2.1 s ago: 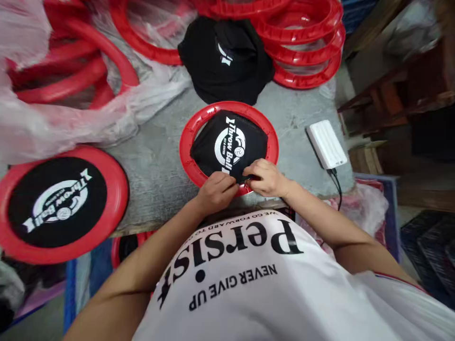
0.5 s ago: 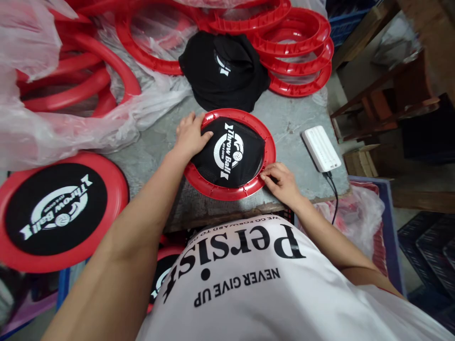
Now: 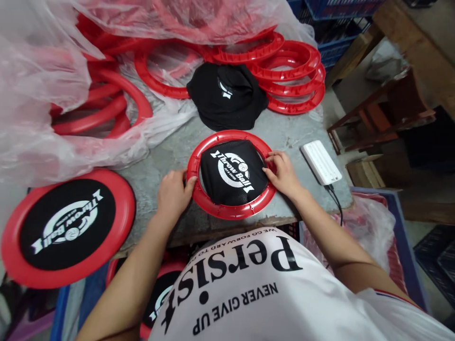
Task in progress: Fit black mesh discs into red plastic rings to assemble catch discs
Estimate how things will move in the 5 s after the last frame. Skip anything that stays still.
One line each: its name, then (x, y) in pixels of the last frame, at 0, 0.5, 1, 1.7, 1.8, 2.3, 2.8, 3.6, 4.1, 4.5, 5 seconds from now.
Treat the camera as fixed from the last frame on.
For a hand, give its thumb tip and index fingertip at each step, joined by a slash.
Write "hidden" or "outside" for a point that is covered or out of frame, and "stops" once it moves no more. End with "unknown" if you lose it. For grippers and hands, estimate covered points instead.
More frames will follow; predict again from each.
red plastic ring: (232, 174) (227, 192) stops
black mesh disc with white logo: (232, 171) (228, 189) stops
left hand: (195, 176)/(190, 173) (224, 157)/(226, 153) (225, 156)/(225, 159) (223, 154)/(223, 158) (223, 154)/(223, 157) (221, 152)/(222, 156) (220, 155)/(220, 158) (228, 152)/(228, 155) (228, 150)/(227, 154) (227, 152)/(227, 155) (219, 156)/(223, 151)
right hand: (264, 168)/(265, 163) (259, 182)/(256, 180) (244, 154)/(243, 154) (238, 154)/(239, 156) (238, 154)/(238, 156) (237, 152)/(238, 156) stops

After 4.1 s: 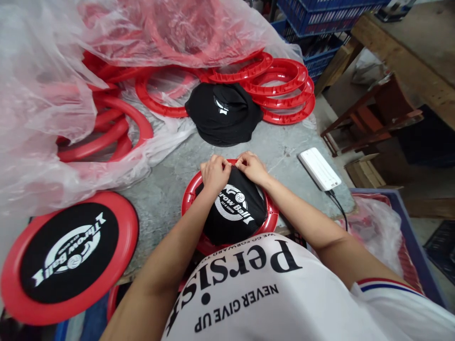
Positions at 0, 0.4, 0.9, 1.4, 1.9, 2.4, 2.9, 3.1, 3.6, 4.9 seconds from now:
left hand: (228, 163)/(228, 167) (227, 165)/(228, 168) (220, 170)/(223, 165) (221, 171)/(223, 172) (221, 174)/(223, 171) (218, 168)/(221, 171) (218, 168)/(220, 170) (218, 168)/(220, 171) (219, 166)/(222, 168) (211, 172)/(214, 174)
right hand: (237, 163)/(237, 166) (238, 165)/(238, 168) (239, 163)/(237, 165) (226, 164)/(226, 169) (228, 168)/(230, 170) (230, 167)/(229, 169) (228, 164)/(229, 168) (229, 165)/(229, 168) (229, 163)/(228, 166) (219, 168)/(220, 170)

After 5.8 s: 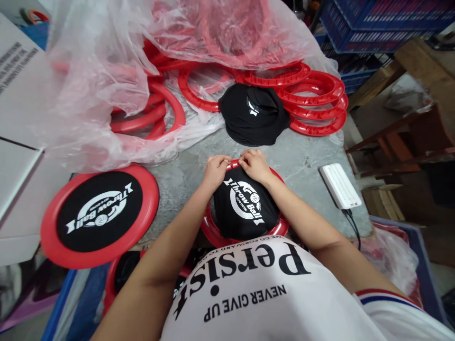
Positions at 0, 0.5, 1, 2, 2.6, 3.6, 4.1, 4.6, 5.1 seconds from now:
left hand: (225, 161)/(231, 163) (234, 168)/(238, 167) (241, 166)/(242, 167) (241, 163)/(241, 167) (227, 168)/(236, 166) (234, 166)/(238, 169) (231, 163)/(236, 164) (235, 170)/(233, 169) (241, 167)/(240, 170)
right hand: (239, 160)/(239, 164) (252, 166)/(251, 165) (249, 166)/(248, 167) (251, 163)/(250, 166) (250, 162)/(246, 163) (244, 163)/(243, 168) (242, 165)/(241, 167) (261, 173)/(264, 168) (253, 166)/(252, 167)

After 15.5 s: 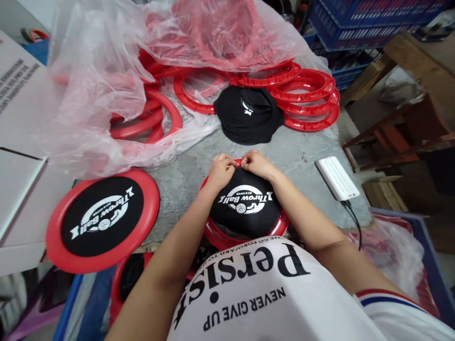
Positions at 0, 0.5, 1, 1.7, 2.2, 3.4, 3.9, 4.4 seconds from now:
left hand: (231, 165)/(237, 167) (234, 164)/(235, 167) (233, 164)/(235, 167) (232, 165)/(235, 169) (224, 159)/(230, 158) (235, 170)/(231, 166) (227, 168)/(228, 169) (226, 166)/(226, 168)
right hand: (243, 164)/(243, 167) (243, 165)/(243, 167) (244, 163)/(243, 167) (246, 163)/(244, 167) (243, 161)/(243, 164) (256, 168)/(252, 162) (238, 164)/(238, 168) (240, 163)/(239, 166)

